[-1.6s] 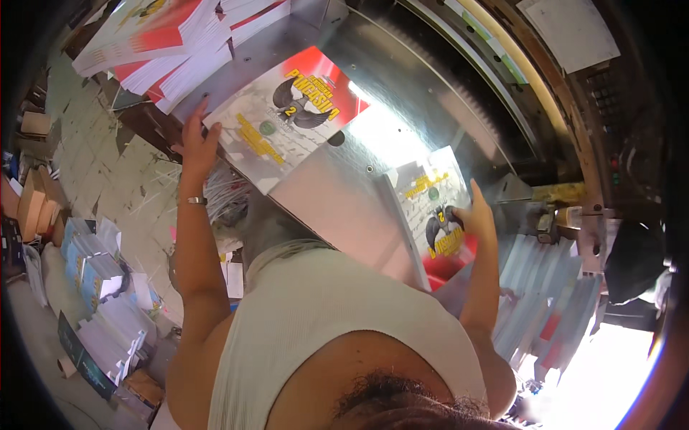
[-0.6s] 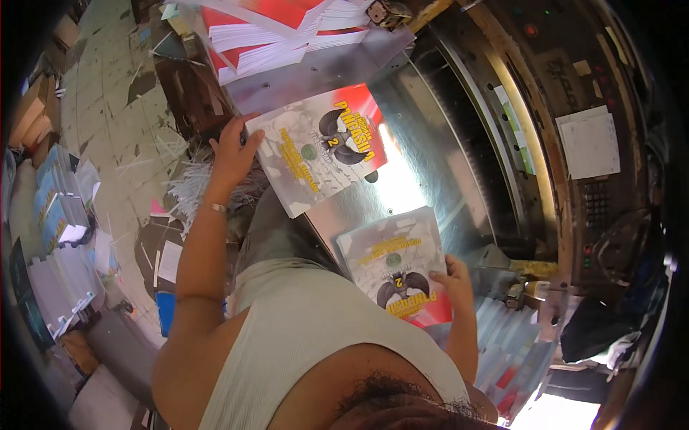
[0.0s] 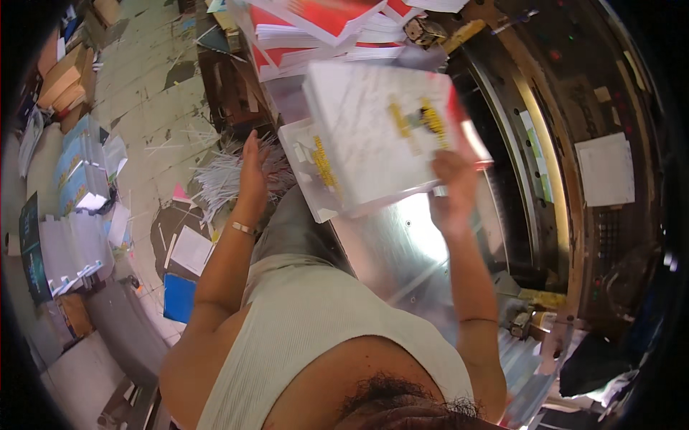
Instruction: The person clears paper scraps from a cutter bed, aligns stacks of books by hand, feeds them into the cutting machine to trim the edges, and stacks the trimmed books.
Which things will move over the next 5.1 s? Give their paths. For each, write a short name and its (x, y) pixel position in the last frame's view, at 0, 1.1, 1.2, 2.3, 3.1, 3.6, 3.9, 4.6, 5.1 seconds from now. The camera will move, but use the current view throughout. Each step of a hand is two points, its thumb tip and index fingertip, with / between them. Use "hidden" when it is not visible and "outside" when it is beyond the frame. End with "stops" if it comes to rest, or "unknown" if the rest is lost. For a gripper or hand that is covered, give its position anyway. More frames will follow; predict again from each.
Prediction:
stack of red and white books: (312, 167) (389, 145) (402, 150) (421, 199) (392, 206) (389, 204) (408, 210) (380, 217) (335, 115)
stack of red and white books: (382, 134) (371, 195) (383, 203) (408, 225) (380, 225) (378, 223) (395, 228) (416, 187) (397, 81)
left hand: (248, 140)/(257, 135) (324, 197)/(318, 146) (333, 199)/(333, 148) (355, 167)/(362, 149) (306, 171)/(320, 158) (303, 180)/(310, 164) (330, 192)/(340, 176) (388, 125)/(368, 127) outside
right hand: (430, 179)/(435, 166) (436, 207)/(432, 190) (445, 218)/(441, 200) (460, 276)/(457, 257) (425, 276)/(433, 262) (425, 272)/(428, 261) (421, 280)/(434, 271) (466, 243)/(453, 229) (479, 170)/(459, 137)

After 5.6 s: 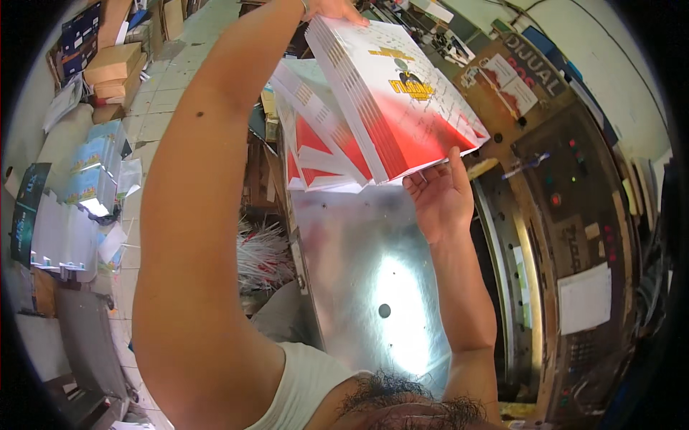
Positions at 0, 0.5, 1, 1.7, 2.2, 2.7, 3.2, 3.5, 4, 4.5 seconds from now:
stack of red and white books: (353, 113) (342, 120) (335, 120) (335, 120) (335, 120) (335, 120) hidden hidden hidden hidden
stack of red and white books: (398, 95) (373, 102) (374, 95) stops
left hand: (364, 23)/(358, 27) (343, 49)/(333, 56) (328, 21)/(325, 32) (335, 271)/(341, 259) (357, 225)/(357, 206) (342, 195)/(347, 190) (342, 200)/(339, 190) (340, 194)/(338, 187) (337, 192)/(336, 185) (334, 188)/(332, 180)
right hand: (454, 149)/(431, 148) (423, 143)/(410, 145) (435, 172)/(417, 161) (407, 396)/(407, 386) (402, 407)/(407, 401) (398, 405)/(408, 401) (404, 419)/(404, 420) outside unknown

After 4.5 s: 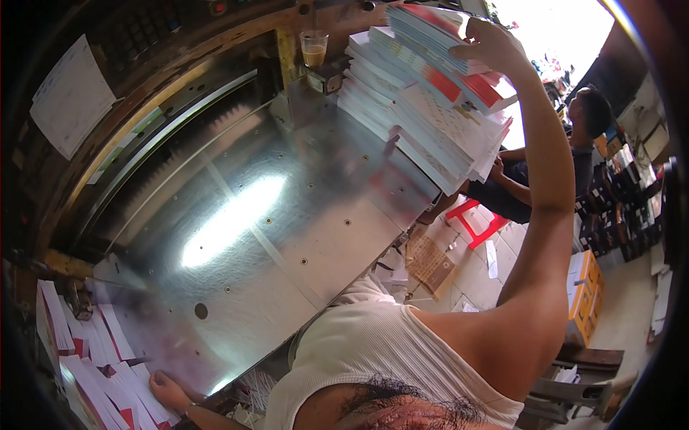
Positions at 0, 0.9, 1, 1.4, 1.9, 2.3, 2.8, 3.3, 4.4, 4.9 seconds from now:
stack of red and white books: (434, 30) (422, 34) (417, 31) (400, 19) (166, 255) (231, 292) (233, 283) (243, 283) (234, 276) (222, 267)
left hand: (157, 373)/(154, 374) (156, 373)/(155, 374) (156, 372)/(155, 374) (155, 368)/(148, 369) (214, 309)/(201, 272) (211, 334)/(185, 320) (218, 320)/(194, 313) (231, 322)/(209, 321) (228, 328)/(215, 325) (219, 303)/(204, 298)
right hand: (458, 49)/(469, 37) (468, 54)/(465, 26) (453, 63)/(455, 18) (464, 45)/(435, 13) (315, 71)/(280, 6) (297, 238)/(284, 206) (291, 250)/(289, 224) (295, 256)/(295, 233) (298, 257)/(295, 242) (299, 231)/(293, 220)

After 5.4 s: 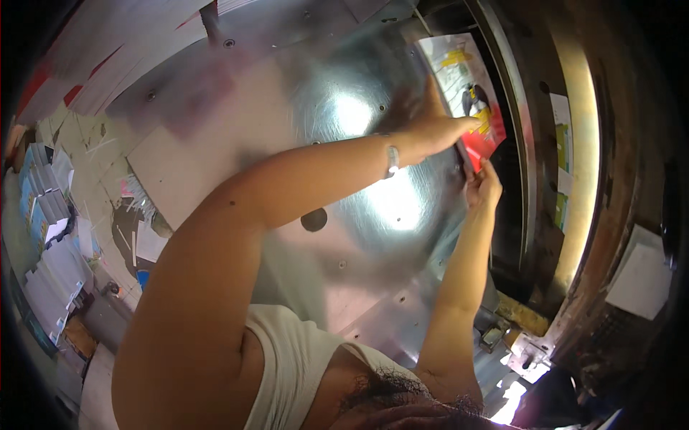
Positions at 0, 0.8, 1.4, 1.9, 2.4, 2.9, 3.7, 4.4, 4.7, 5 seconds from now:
stack of red and white books: (468, 99) (473, 79) (470, 71) (464, 45) stops
stack of red and white books: (486, 424) (486, 424) (486, 424) (486, 424) (493, 414) outside (384, 351) (388, 289) (388, 293) (394, 293)
left hand: (481, 124)/(426, 79) (486, 57)/(481, 68) (486, 65)/(476, 71) (464, 28)/(464, 47) (381, 156)/(402, 106) (450, 391)/(544, 336) (314, 309)/(324, 279) (331, 271)/(328, 236) (327, 267)/(326, 238) (319, 259)/(317, 246)
right hand: (484, 159)/(483, 156) (465, 115)/(509, 126) (460, 134)/(508, 143) (424, 388)/(444, 387) (470, 415)/(483, 419) outside (422, 382)/(448, 373) (393, 317)/(410, 310) (386, 317)/(401, 314) (391, 316)/(417, 314)

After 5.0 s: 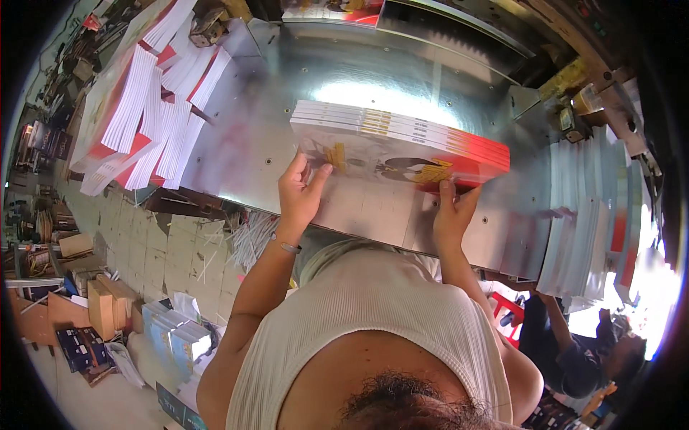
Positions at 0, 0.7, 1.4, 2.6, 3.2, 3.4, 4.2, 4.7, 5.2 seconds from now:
stack of red and white books: (398, 147) (399, 155) (445, 114) (434, 51) (432, 28) (430, 25) (428, 27) (420, 25) (422, 26)
left hand: (329, 165)/(322, 159) (330, 166)/(314, 144) (382, 115)/(377, 103) (395, 30)/(357, 24) (414, 18)/(408, 31) (406, 13)/(416, 21) (404, 15)/(414, 17) (395, 17)/(409, 25) (303, 11)/(317, 24)
right hand: (443, 181)/(470, 166) (441, 194)/(457, 181) (486, 166)/(498, 152) (483, 78)/(482, 74) (487, 50)/(487, 52) (485, 46)/(486, 47) (479, 46)/(480, 49) (451, 37)/(439, 37) (441, 35)/(441, 41)

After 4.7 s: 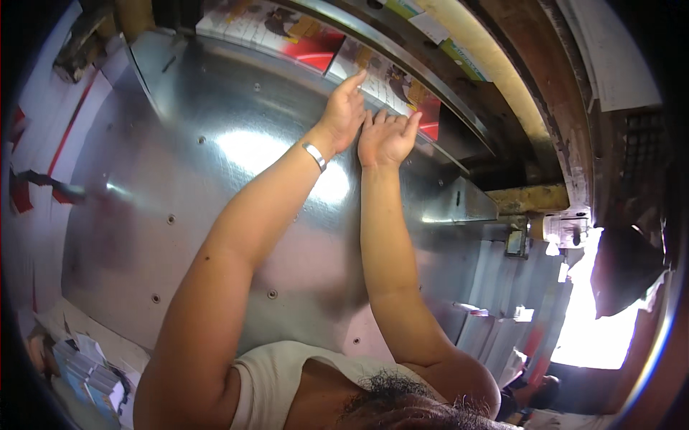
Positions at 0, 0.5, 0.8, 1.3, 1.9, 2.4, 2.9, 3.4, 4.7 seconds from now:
stack of red and white books: (271, 28) (276, 31) (274, 35) (270, 41) (266, 48) stops
stack of red and white books: (388, 88) (388, 89) (387, 88) (389, 91) (385, 107) stops
left hand: (363, 73)/(369, 79) (230, 25)/(245, 44) unknown
right hand: (421, 116)/(400, 102) (412, 114)/(400, 109) (409, 111)/(400, 111) (405, 110)/(396, 105) (403, 109)/(397, 109) (403, 109)/(396, 103) (403, 110)/(394, 100) (399, 94)/(392, 98) (378, 321)/(382, 314)

